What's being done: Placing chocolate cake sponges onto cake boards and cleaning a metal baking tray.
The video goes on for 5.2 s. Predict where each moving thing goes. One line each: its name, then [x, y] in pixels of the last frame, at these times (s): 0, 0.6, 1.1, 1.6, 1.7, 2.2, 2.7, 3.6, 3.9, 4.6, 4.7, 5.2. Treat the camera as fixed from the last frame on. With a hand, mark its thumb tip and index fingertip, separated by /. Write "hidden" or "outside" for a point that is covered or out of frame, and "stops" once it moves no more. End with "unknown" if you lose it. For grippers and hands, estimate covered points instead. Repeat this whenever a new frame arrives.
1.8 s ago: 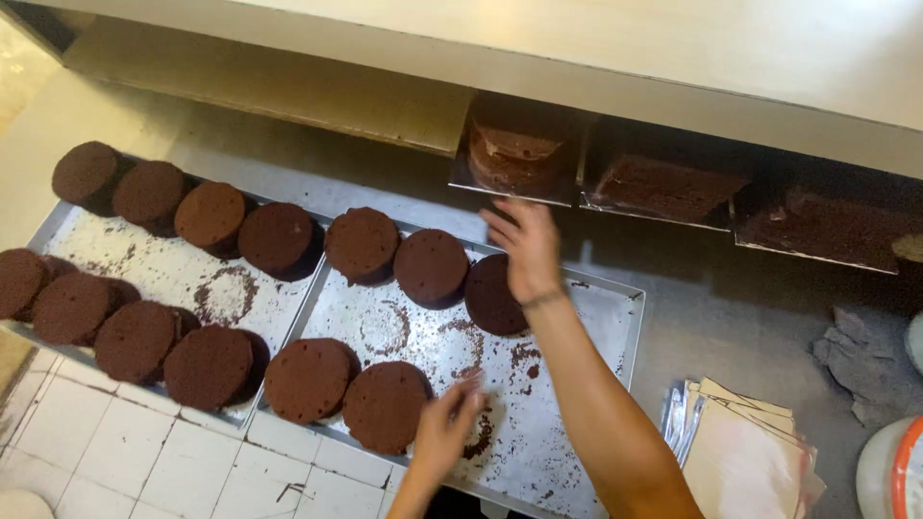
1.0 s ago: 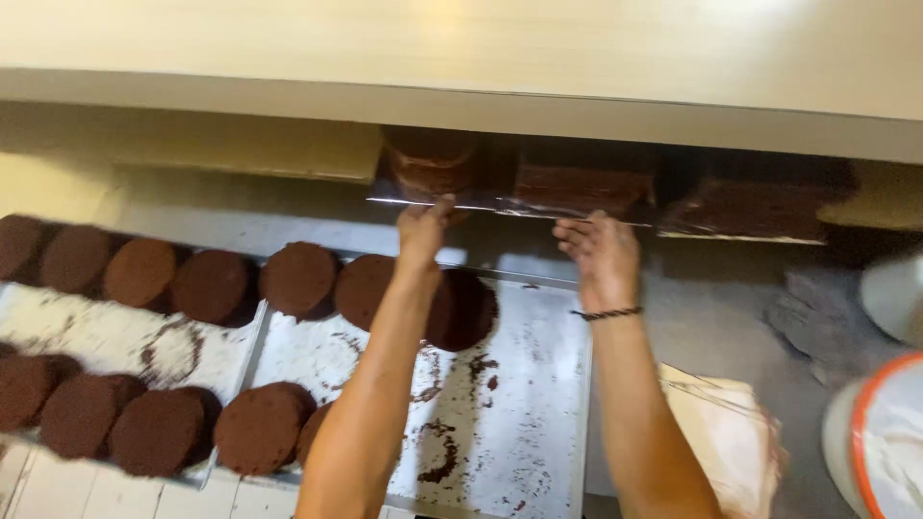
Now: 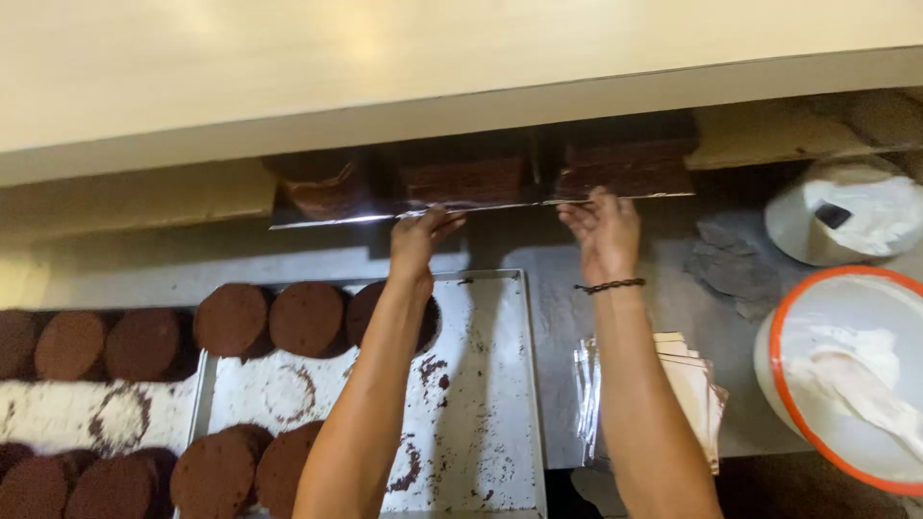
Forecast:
dark round chocolate sponge: [378, 316] [378, 316] [392, 315] [554, 376] [623, 398] [686, 406] [690, 406] [688, 400] [705, 401] [652, 389] [648, 388] [672, 429]
square gold cake board: [678, 407] [678, 407] [678, 407] [678, 407] [678, 407] [678, 407] [678, 407] [678, 407] [678, 407] [640, 386] [635, 385] [645, 429]
square chocolate cake on board: [623, 166] [649, 154] stops
left hand: [437, 206]/[444, 214] [353, 308]/[353, 298] [351, 348]/[359, 338] [463, 386]/[473, 360] [541, 400]/[540, 380] [593, 365]/[590, 357] [643, 332]/[641, 335] [632, 481]/[623, 411] [582, 443]/[587, 416] [588, 423]/[577, 411] [583, 421]/[569, 411] [607, 480]/[599, 432]
right hand: [601, 193]/[598, 193] [532, 295]/[521, 292] [428, 279]/[441, 268] [630, 394]/[608, 358] [715, 429]/[694, 387] [777, 460]/[752, 432] [697, 486]/[696, 453] [642, 451]/[660, 391] [708, 434]/[729, 381] [693, 447]/[699, 442] [692, 444]/[699, 441] [712, 478]/[699, 450]

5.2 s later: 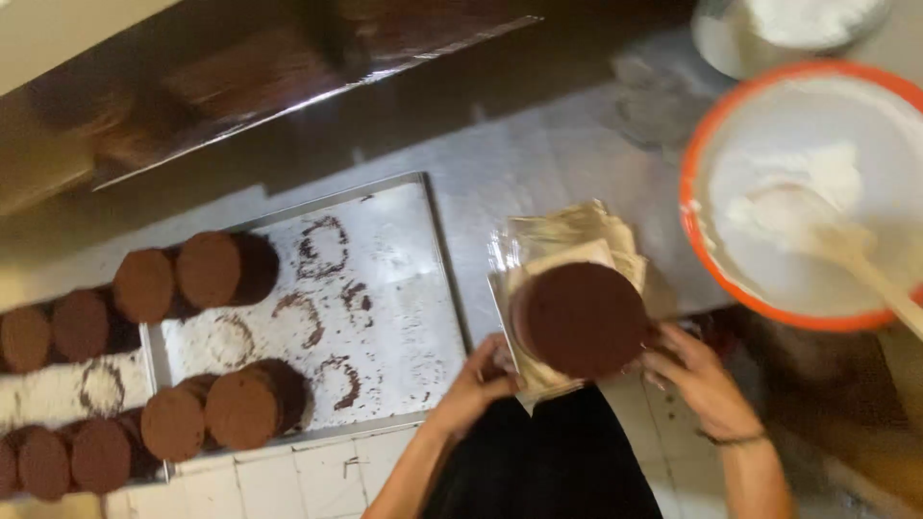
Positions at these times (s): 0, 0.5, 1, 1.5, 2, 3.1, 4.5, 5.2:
dark round chocolate sponge: [583, 320] [550, 349] [420, 336] [391, 290] [68, 271] [51, 193] hidden hidden
round chocolate sponge: [245, 408] [245, 408] [245, 408] [245, 408] [245, 408] [245, 408] [518, 317] [578, 293]
square gold cake board: [565, 323] [540, 346] [427, 328] [385, 294] [101, 277] [59, 205] hidden hidden
left hand: [517, 381]/[515, 335] [504, 410]/[515, 378] [428, 387]/[432, 356] [414, 350]/[415, 330] [161, 314]/[150, 286] [108, 335]/[135, 315] [444, 323]/[447, 292] [514, 245]/[529, 227]
right hand: [646, 356]/[639, 329] [632, 334]/[620, 307] [523, 309]/[459, 283] [481, 350]/[457, 333] [556, 308]/[543, 286] [400, 360]/[398, 339] [611, 313]/[606, 271] [673, 328]/[658, 302]

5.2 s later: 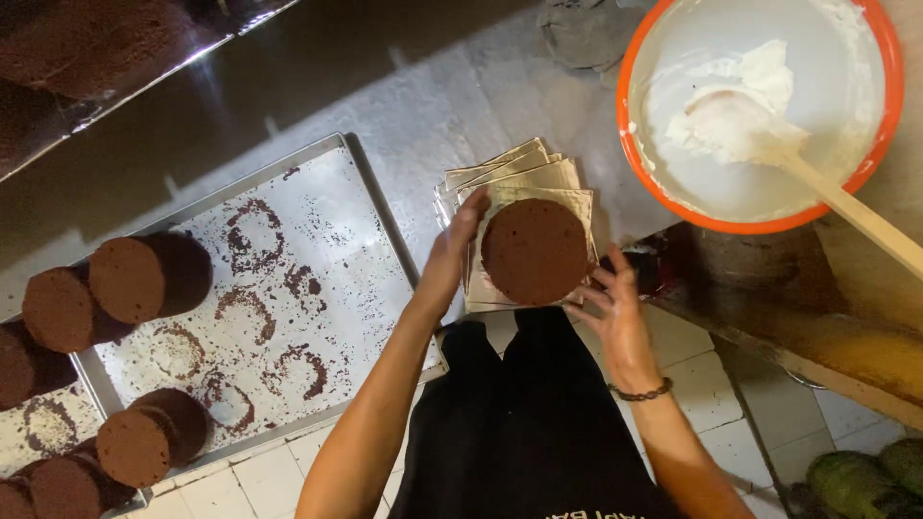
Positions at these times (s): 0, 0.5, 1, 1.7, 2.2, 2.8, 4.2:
round chocolate sponge: [535, 251] [541, 247] [535, 256] [526, 245] [508, 243] [532, 236] [312, 266]
square gold cake board: [529, 248] [529, 248] [529, 248] [522, 243] [509, 238] [525, 237] [318, 272]
left hand: [463, 210]/[477, 188] [448, 205]/[460, 187] [479, 298]/[461, 260] [459, 297]/[451, 278] [460, 288]/[455, 270] [466, 292]/[463, 259] [335, 330]/[331, 288]
right hand: [631, 272]/[613, 246] [612, 274]/[624, 239] [547, 310]/[511, 254] [596, 288]/[621, 251] [567, 284]/[574, 274] [588, 276]/[584, 251] [409, 312]/[395, 299]

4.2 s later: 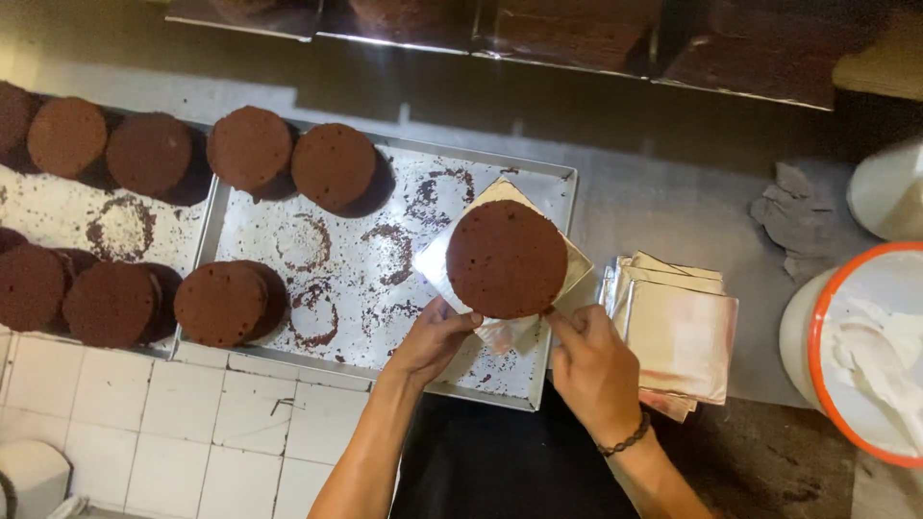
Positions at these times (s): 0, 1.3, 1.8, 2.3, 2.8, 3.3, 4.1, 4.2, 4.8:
round chocolate sponge: [506, 258] [162, 187] outside outside hidden hidden hidden hidden hidden
round chocolate sponge: [221, 303] [221, 303] [221, 303] [221, 303] [199, 300] [244, 282] [696, 334] [693, 332] [681, 332]
square gold cake board: [503, 265] [173, 188] [131, 31] [77, 23] hidden hidden hidden hidden hidden
left hand: [481, 319]/[481, 282] [208, 262]/[203, 226] [166, 58]/[166, 53] [74, 150]/[81, 122] [178, 337]/[200, 317] [162, 335]/[204, 310] [618, 295]/[593, 275] [612, 287]/[589, 273] [659, 255]/[642, 259]
right hand: [565, 340]/[556, 322] [504, 341]/[498, 314] unknown

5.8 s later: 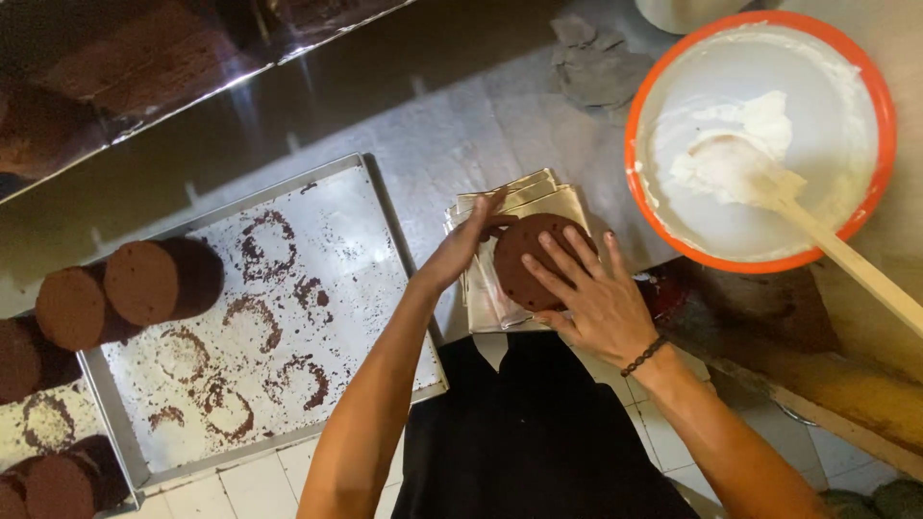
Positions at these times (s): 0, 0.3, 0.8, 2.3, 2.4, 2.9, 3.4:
round chocolate sponge: [545, 261] [542, 268] [544, 268] [526, 262] [525, 264] [544, 243] [492, 309]
square gold cake board: [531, 258] [531, 258] [531, 258] [522, 259] [523, 260] [540, 260] [493, 301]
left hand: [479, 196]/[503, 192] [500, 198]/[516, 194] [505, 193]/[520, 181] [479, 319]/[474, 304] [481, 321]/[471, 302] [509, 313]/[489, 279] [461, 373]/[450, 321]
right hand: [539, 314]/[532, 254] [644, 288]/[629, 252] [631, 281]/[613, 252] [588, 291]/[589, 275] [587, 292]/[585, 276] [569, 299]/[597, 246] [576, 292]/[575, 256]

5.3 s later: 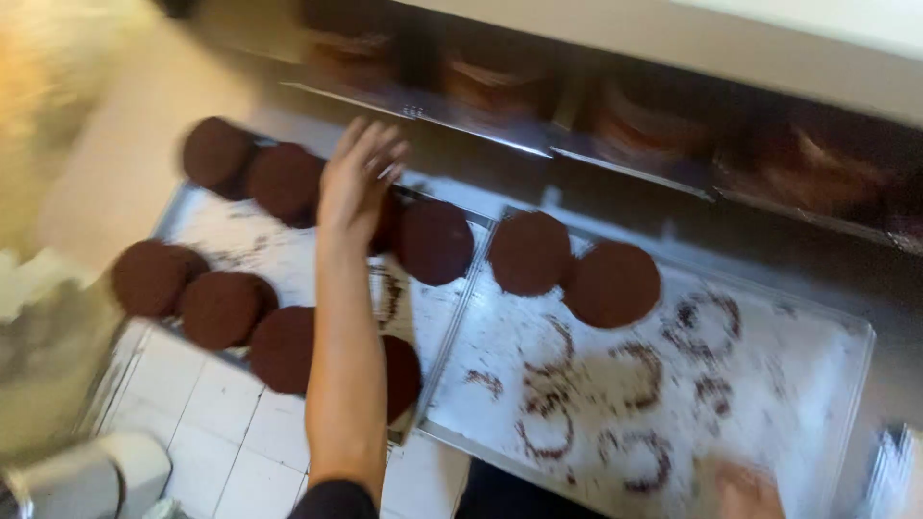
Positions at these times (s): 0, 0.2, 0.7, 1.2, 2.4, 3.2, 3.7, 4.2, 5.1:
round chocolate sponge: [611, 284] [611, 284] [598, 291] [778, 422] outside outside outside outside outside
left hand: [375, 135]/[372, 122] [484, 303]/[501, 299] [537, 330]/[532, 309] [662, 408]/[669, 390] outside outside/[900, 515] [639, 383]/[634, 382] [744, 458]/[719, 450] outside/[832, 490]
right hand: [694, 504]/[712, 459] [693, 439]/[705, 406] [678, 257]/[662, 230] [886, 473]/[856, 411] outside outside outside outside outside

